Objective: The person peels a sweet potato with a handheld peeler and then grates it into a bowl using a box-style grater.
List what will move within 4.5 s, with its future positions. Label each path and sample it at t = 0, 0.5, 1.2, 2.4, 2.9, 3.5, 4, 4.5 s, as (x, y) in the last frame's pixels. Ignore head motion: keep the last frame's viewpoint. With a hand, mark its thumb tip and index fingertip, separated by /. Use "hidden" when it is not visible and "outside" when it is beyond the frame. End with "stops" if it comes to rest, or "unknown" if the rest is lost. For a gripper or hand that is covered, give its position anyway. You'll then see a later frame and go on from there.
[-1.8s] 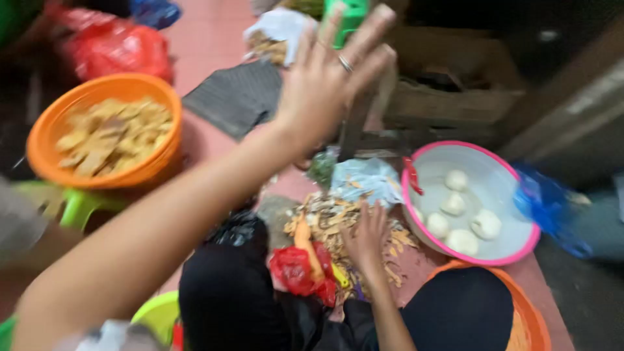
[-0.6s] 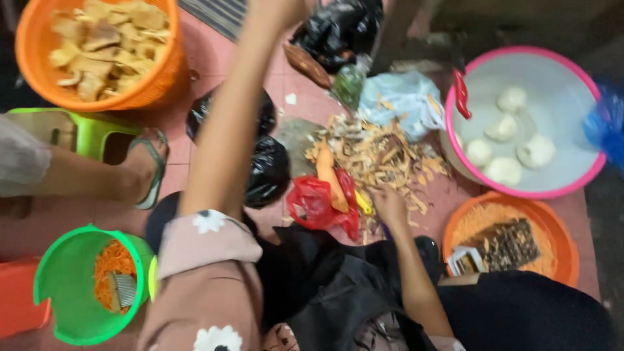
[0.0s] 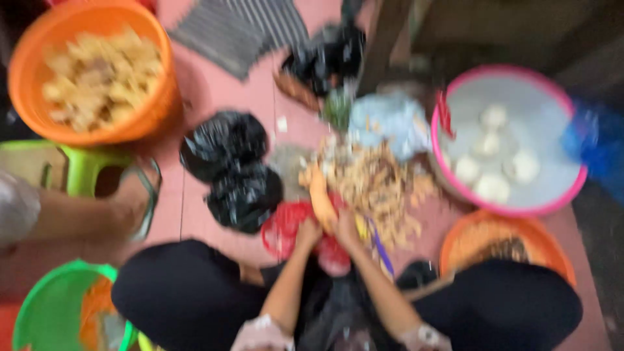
large orange-fleshed sweet potato: (321, 198) (322, 192) (331, 191) (377, 190) (364, 185) (363, 173) (340, 185) (332, 187)
purple handheld peeler: (381, 250) (381, 250) (381, 250) (381, 250) (381, 250) (381, 250) (381, 250) (377, 228)
small red plastic bag: (297, 234) (298, 227) (306, 226) (304, 220) stops
left hand: (321, 220)/(314, 221) (321, 210)/(316, 211) (320, 226)/(295, 208) (573, 306)/(549, 283) (568, 214)/(485, 150) (355, 209)/(325, 179) (334, 178)/(344, 176) (320, 185)/(331, 181)
right hand: (330, 215)/(336, 201) (319, 208)/(335, 189) (327, 188)/(329, 191) (367, 194)/(366, 190) (358, 188)/(354, 184) (357, 183)/(356, 180) (363, 192)/(363, 185) (379, 239)/(384, 234)

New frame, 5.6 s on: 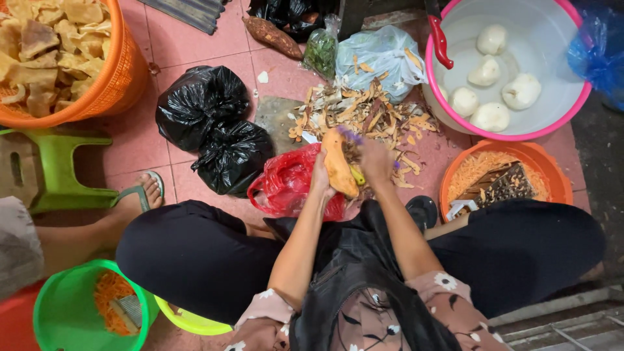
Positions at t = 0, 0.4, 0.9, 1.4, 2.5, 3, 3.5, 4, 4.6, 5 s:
large orange-fleshed sweet potato: (337, 164) (335, 165) (333, 160) (335, 158) (315, 138) (318, 141) (325, 157) (325, 158) (316, 140) (327, 154)
purple handheld peeler: (369, 148) (363, 141) (354, 144) (349, 143) (368, 174) (354, 166) (353, 141) (372, 141) (349, 170) (351, 143)
left hand: (323, 150)/(337, 148) (321, 150)/(337, 149) (317, 149)/(331, 144) (316, 144)/(328, 139) (300, 136)/(318, 131) (304, 141)/(323, 138) (313, 150)/(328, 148) (311, 149)/(330, 152) (301, 138)/(319, 138) (314, 145)/(330, 145)
right hand: (365, 148)/(367, 140) (360, 143)/(363, 134) (345, 149)/(349, 139) (339, 145)/(343, 138) (360, 176)/(364, 163) (344, 169)/(346, 158) (342, 146)/(342, 140) (358, 135)/(360, 130) (338, 175)/(339, 164) (341, 148)/(342, 137)

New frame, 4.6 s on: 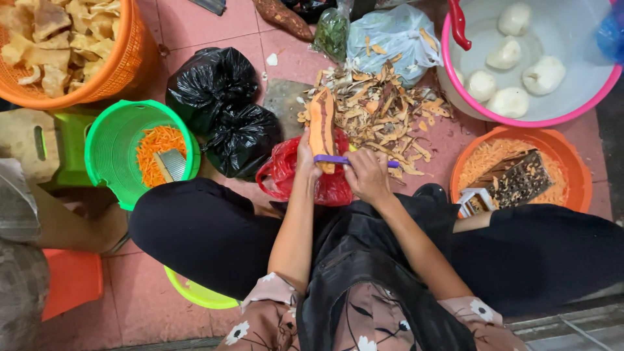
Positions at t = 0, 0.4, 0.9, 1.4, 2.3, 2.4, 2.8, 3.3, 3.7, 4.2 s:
large orange-fleshed sweet potato: (323, 130) (334, 144) (338, 145) (339, 146) (338, 139) (339, 141) (330, 119) (322, 118) (316, 113) (317, 121)
purple handheld peeler: (356, 162) (359, 134) (400, 113) (398, 124) (385, 124) (409, 105) (373, 149) (398, 127) (367, 165) (358, 164)
left hand: (307, 127)/(325, 127) (321, 134)/(337, 135) (326, 137)/(343, 138) (323, 137)/(334, 131) (323, 132)/(343, 134) (323, 133)/(342, 133) (312, 121)/(334, 120) (302, 122)/(330, 121) (305, 115)/(324, 109) (305, 121)/(326, 120)
right hand: (344, 167)/(346, 156) (348, 139)/(349, 127) (386, 109)/(391, 106) (385, 117)/(391, 111) (376, 121)/(378, 112) (395, 105)/(400, 96) (368, 154)/(372, 143) (388, 132)/(393, 122) (363, 168)/(366, 156) (347, 168)/(349, 155)

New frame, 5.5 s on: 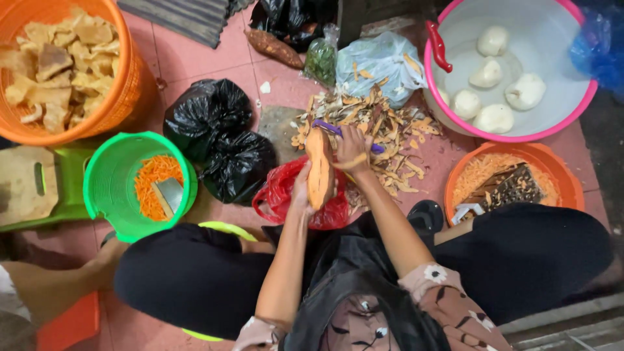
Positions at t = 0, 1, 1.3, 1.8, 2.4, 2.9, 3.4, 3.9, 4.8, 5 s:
large orange-fleshed sweet potato: (320, 168) (322, 169) (318, 163) (307, 156) (316, 166) (328, 171) (319, 158) (329, 169) (319, 160) (309, 163)
purple handheld peeler: (347, 137) (351, 140) (387, 149) (345, 196) (345, 166) (390, 150) (348, 185) (378, 136) (349, 142) (366, 137)
left hand: (307, 162)/(326, 164) (311, 161)/(331, 167) (303, 157)/(328, 159) (298, 153)/(314, 153) (306, 160)/(323, 163) (323, 163)/(340, 168) (309, 154)/(327, 157) (319, 161)/(339, 168) (317, 158)/(324, 156) (307, 157)/(316, 159)
right hand: (339, 140)/(340, 130) (341, 141)/(342, 132) (368, 137)/(376, 129) (338, 198)/(340, 188) (334, 170)/(337, 158) (374, 143)/(378, 137) (336, 188)/(339, 177) (366, 130)/(367, 128) (335, 152)/(340, 154) (352, 149)/(362, 143)

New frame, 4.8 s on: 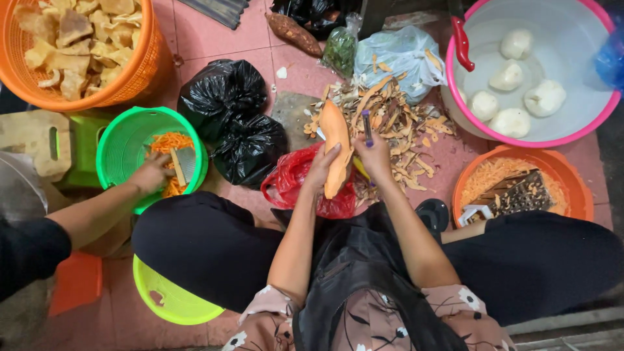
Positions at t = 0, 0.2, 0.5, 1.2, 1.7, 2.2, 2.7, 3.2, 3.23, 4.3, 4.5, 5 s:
large orange-fleshed sweet potato: (336, 146) (325, 149) (316, 153) (316, 155) (345, 168) (338, 152) (334, 151) (336, 157) (336, 151) (346, 158) (335, 153) (324, 156)
purple handheld peeler: (369, 132) (387, 128) (366, 173) (354, 165) (379, 134) (387, 141) (366, 170) (375, 155) (370, 148) (409, 132) (381, 165) (363, 184)
left hand: (335, 145)/(342, 143) (324, 143)/(333, 146) (311, 143)/(322, 144) (308, 146)/(326, 150) (337, 156)/(351, 162) (328, 144)/(346, 152) (324, 143)/(343, 149) (325, 146)/(345, 147) (326, 146)/(344, 146) (338, 150)/(351, 146) (325, 139)/(345, 140) (311, 143)/(330, 143)
right hand: (354, 140)/(358, 143) (371, 139)/(381, 134) (353, 170)/(367, 153) (342, 168)/(344, 157) (371, 133)/(373, 127) (366, 151)/(382, 143) (352, 168)/(357, 159) (352, 156)/(377, 134) (343, 163)/(374, 132) (394, 128)/(400, 121) (376, 168)/(381, 157) (351, 186)/(354, 176)

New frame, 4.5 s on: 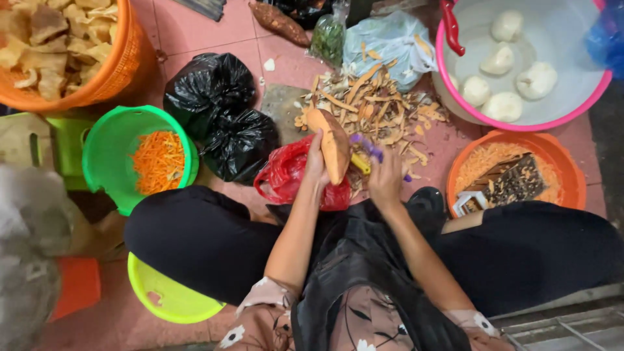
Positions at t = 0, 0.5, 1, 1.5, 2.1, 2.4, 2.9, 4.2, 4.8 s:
large orange-fleshed sweet potato: (331, 144) (321, 147) (316, 148) (335, 155) (334, 144) (327, 143) (328, 145) (332, 143) (315, 142)
purple handheld peeler: (378, 155) (360, 175) (361, 169) (364, 129) (362, 143) (398, 155) (366, 130) (386, 130) (365, 172)
left hand: (320, 129)/(341, 130) (307, 134)/(326, 134) (303, 137)/(322, 135) (327, 138)/(343, 147) (324, 131)/(344, 142) (314, 129)/(334, 131) (316, 133)/(336, 135) (320, 131)/(342, 130) (298, 129)/(316, 123)
right hand: (373, 158)/(379, 147) (348, 178)/(351, 167) (349, 172)/(351, 160) (355, 131)/(359, 121) (347, 146)/(353, 135) (379, 145)/(391, 135) (352, 130)/(354, 126) (382, 124)/(384, 128) (356, 176)/(359, 165)

